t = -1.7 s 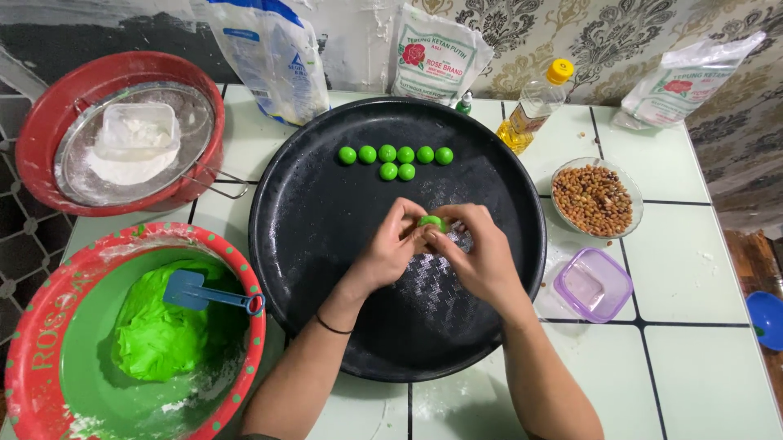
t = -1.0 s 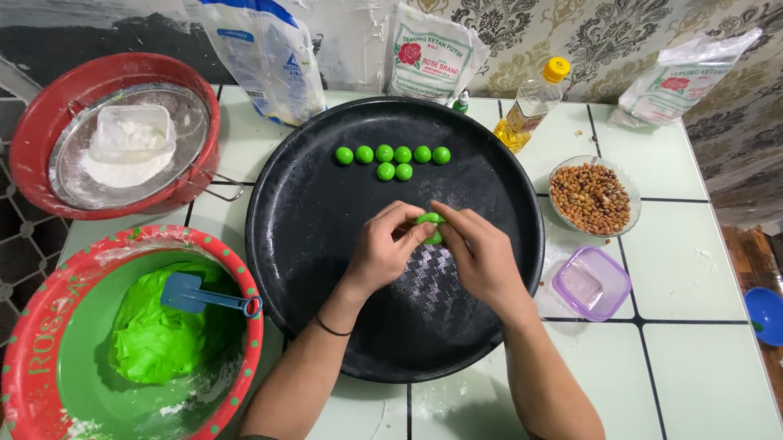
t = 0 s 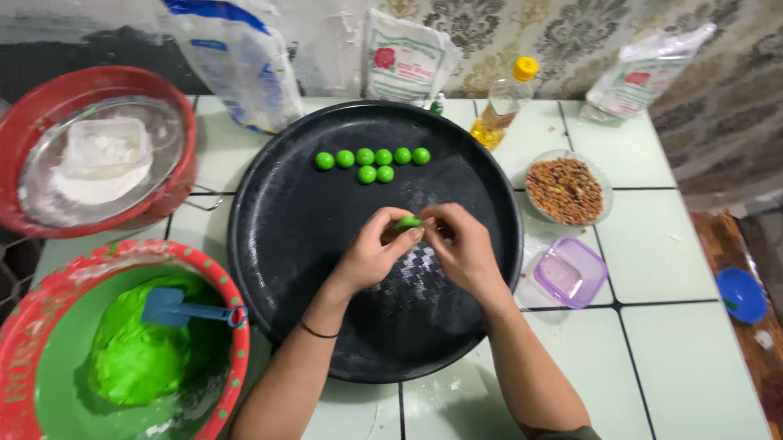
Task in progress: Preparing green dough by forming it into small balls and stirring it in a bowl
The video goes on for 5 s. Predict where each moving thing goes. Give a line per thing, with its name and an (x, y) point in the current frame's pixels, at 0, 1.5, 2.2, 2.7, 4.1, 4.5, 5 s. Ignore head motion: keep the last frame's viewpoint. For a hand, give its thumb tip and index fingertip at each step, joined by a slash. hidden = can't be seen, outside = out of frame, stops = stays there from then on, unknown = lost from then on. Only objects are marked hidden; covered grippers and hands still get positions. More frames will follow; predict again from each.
left hand: (416, 232)/(413, 218) (417, 243)/(415, 201) (413, 229)/(411, 204) (402, 215)/(406, 207) (397, 214)/(405, 211) (397, 216)/(402, 208) (403, 220)/(403, 202)
right hand: (422, 229)/(418, 216) (439, 222)/(437, 214) (419, 235)/(420, 211) (418, 222)/(418, 192) (414, 221)/(410, 211) stops

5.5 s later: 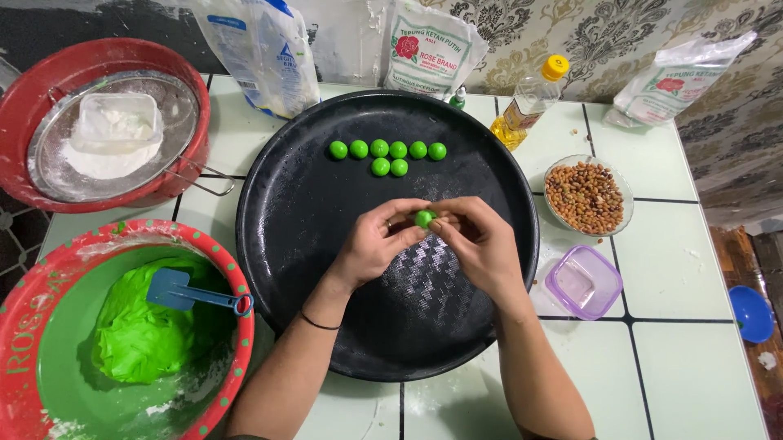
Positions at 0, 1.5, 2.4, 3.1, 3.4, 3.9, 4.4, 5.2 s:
left hand: (427, 233)/(429, 203) (416, 223)/(417, 198) (419, 232)/(419, 204) (419, 230)/(421, 202) (420, 230)/(416, 190) (418, 227)/(418, 200) stops

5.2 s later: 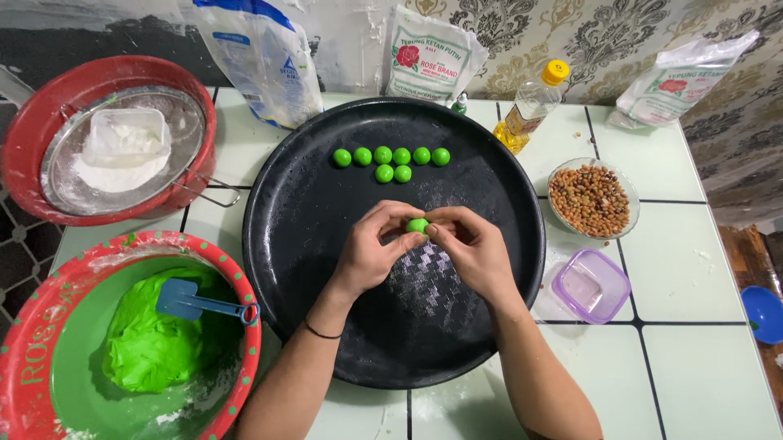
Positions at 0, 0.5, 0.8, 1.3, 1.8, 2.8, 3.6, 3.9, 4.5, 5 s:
small green dough ball: (417, 226) (419, 223) (419, 223) (416, 221) (416, 225) (416, 221) (419, 218) (415, 217) (406, 223) (376, 259)
left hand: (423, 236)/(420, 211) (425, 241)/(420, 208) (423, 236)/(421, 205) (423, 235)/(424, 209) (427, 238)/(426, 204) (421, 231)/(420, 210) (418, 230)/(417, 205) (420, 232)/(419, 203) (417, 225)/(423, 198) (332, 197)/(397, 174)
right hand: (429, 227)/(427, 213) (434, 223)/(432, 213) (432, 224)/(430, 213) (433, 228)/(431, 218) (428, 226)/(429, 218) (430, 227)/(427, 216) (432, 223)/(433, 215) (430, 225)/(426, 216) (423, 231)/(426, 204) (390, 288)/(388, 253)

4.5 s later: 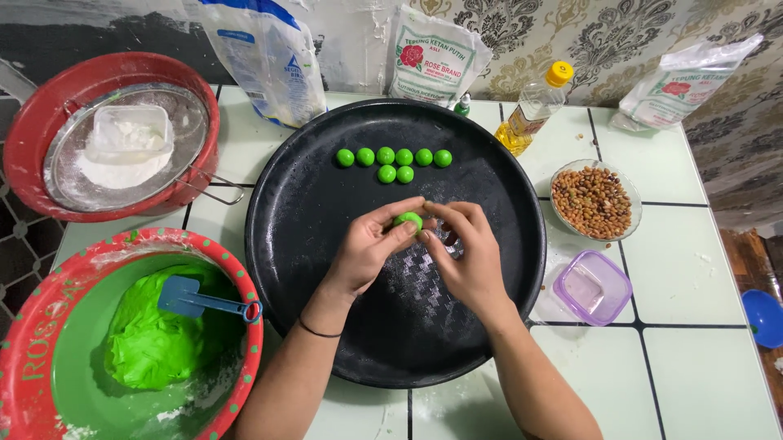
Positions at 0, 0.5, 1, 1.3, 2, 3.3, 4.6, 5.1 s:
small green dough ball: (409, 222) (379, 258) hidden hidden hidden hidden hidden hidden
left hand: (420, 225)/(426, 198) (336, 196)/(401, 174) (386, 224)/(441, 209) (351, 225)/(420, 196) (337, 216)/(391, 181) (335, 214)/(407, 187) (382, 243)/(426, 217) (337, 212)/(400, 190)
right hand: (426, 231)/(429, 204) (393, 287)/(392, 252) (345, 328)/(334, 265) (336, 320)/(328, 259) (341, 306)/(329, 243) (329, 302)/(313, 263) (359, 282)/(353, 230) (356, 267)/(349, 218)

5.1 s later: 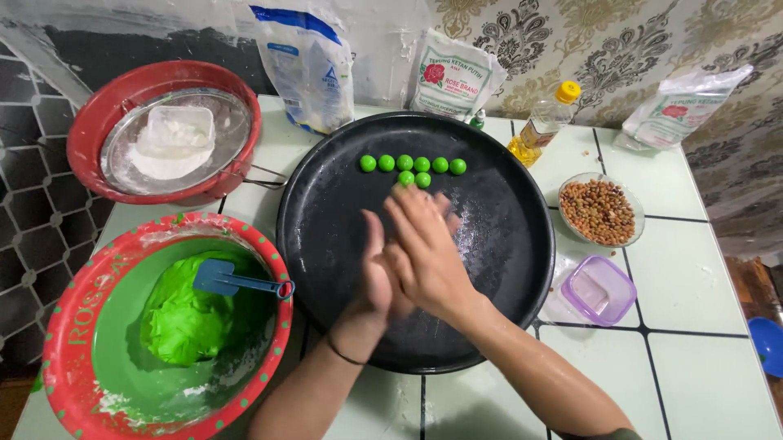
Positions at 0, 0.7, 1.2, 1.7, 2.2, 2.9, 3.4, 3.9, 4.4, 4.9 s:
small green dough ball: hidden hidden hidden hidden hidden hidden hidden hidden (411, 239) (450, 258)
left hand: (369, 202)/(424, 186) (379, 200)/(442, 187) (394, 228)/(455, 203) (404, 201)/(444, 184) (394, 203)/(434, 185) (380, 185)/(429, 170) (429, 213)/(461, 198) (413, 201)/(450, 183) (362, 192)/(424, 160) (419, 225)/(463, 186)
right hand: (389, 245)/(386, 201) (368, 289)/(357, 243) (389, 259)/(384, 213) (393, 239)/(379, 197) (406, 228)/(395, 190) (387, 238)/(380, 199) (415, 230)/(411, 189) (416, 225)/(409, 180) (468, 209)/(466, 160) (451, 260)/(443, 194)

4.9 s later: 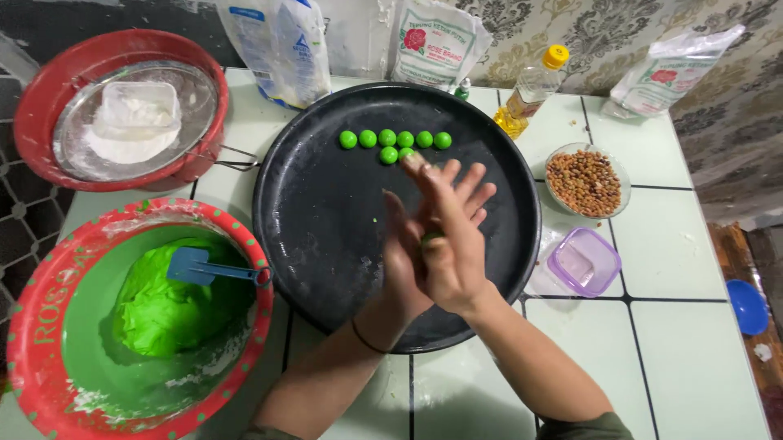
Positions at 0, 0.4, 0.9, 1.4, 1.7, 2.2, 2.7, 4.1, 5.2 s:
small green dough ball: (431, 240) (407, 230) (391, 226) hidden hidden hidden hidden hidden hidden
left hand: (397, 205)/(444, 162) (362, 175)/(412, 146) (333, 171)/(398, 133) (357, 179)/(426, 149) (375, 192)/(437, 171) (359, 182)/(422, 161) (375, 183)/(430, 167) stops
right hand: (430, 243)/(422, 172) (498, 219)/(487, 159) (397, 275)/(389, 222) (387, 259)/(379, 216) (384, 242)/(375, 196) (379, 249)/(370, 203) (372, 244)/(362, 201) stops

